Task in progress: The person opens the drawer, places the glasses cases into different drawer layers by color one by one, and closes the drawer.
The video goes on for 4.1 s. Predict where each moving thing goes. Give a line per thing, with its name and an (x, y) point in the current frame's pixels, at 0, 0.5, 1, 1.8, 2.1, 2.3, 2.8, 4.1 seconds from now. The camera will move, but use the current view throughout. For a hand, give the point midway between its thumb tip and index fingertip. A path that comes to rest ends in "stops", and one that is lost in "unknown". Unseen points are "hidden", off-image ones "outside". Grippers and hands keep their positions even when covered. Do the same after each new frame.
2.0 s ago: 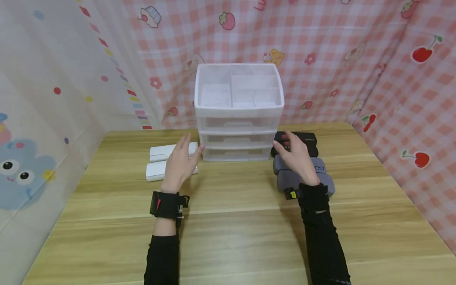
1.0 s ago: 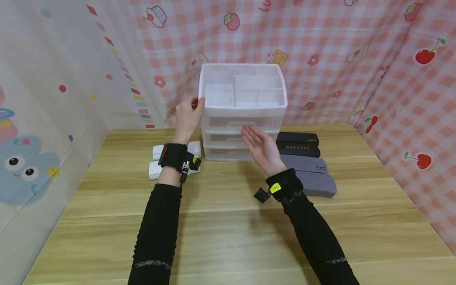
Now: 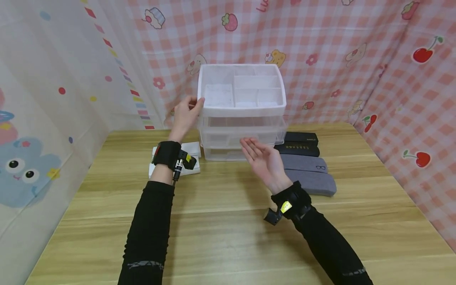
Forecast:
clear plastic drawer: (242, 134) (243, 141) stops
right hand: (252, 140) (253, 153) (255, 162) (287, 175) (299, 181) (301, 182) (302, 181) (306, 176)

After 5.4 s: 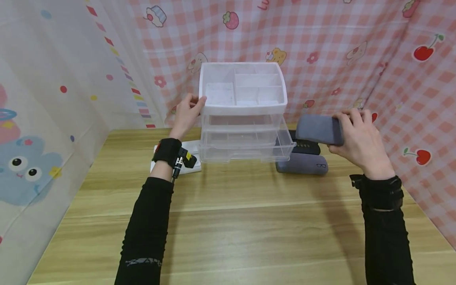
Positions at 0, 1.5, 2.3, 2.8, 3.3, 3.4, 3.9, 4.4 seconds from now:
gray glasses case: (327, 131) (261, 119) (243, 128) (242, 133) (241, 134) (241, 134) (241, 132) (239, 124)
right hand: (327, 132) (259, 120) (241, 129) (239, 134) (239, 136) (239, 136) (237, 142) (236, 137)

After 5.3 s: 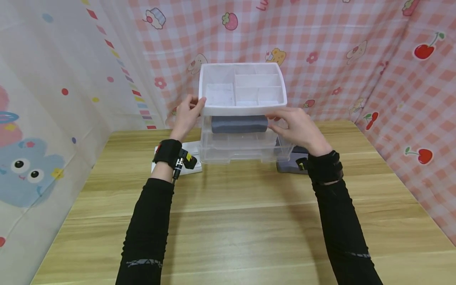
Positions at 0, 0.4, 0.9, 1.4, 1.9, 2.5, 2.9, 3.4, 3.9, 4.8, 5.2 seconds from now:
gray glasses case: (296, 164) (296, 164) (296, 164) (302, 163) (301, 163) (301, 164) (303, 160) (306, 150) (318, 138) (308, 118) (279, 120)
right hand: (265, 123) (291, 125) (293, 148) (292, 161) (295, 162) (295, 163) (297, 159) (305, 151) (314, 139) (306, 120) (278, 121)

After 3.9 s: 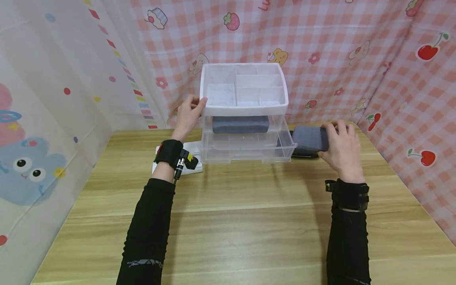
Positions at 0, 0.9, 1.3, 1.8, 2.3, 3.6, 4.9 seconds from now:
gray glasses case: (320, 139) (309, 119) (280, 121) (252, 127) (243, 133) stops
right hand: (316, 140) (308, 121) (279, 122) (252, 127) (242, 133) (239, 138) (237, 139)

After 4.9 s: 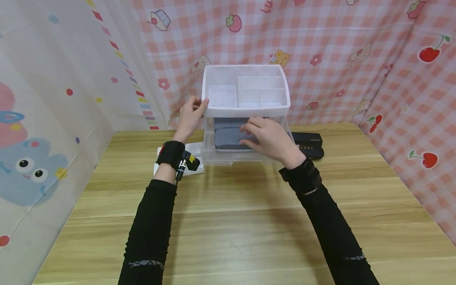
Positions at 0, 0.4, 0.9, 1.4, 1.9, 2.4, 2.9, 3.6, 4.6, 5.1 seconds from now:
clear plastic drawer: (248, 146) (248, 145) (248, 145) (248, 145) (247, 137) (246, 130) (245, 126) stops
right hand: (239, 140) (239, 155) (239, 154) (238, 153) (238, 141) (237, 133) (237, 130) (239, 132) (248, 140) (247, 140)

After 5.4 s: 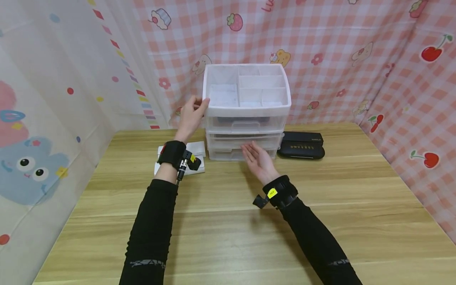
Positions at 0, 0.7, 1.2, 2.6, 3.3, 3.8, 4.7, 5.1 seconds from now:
clear plastic drawer: (244, 143) (245, 150) (245, 155) stops
right hand: (249, 142) (247, 158) (250, 169) (293, 135) (294, 151) (294, 149) (294, 153) (295, 155)

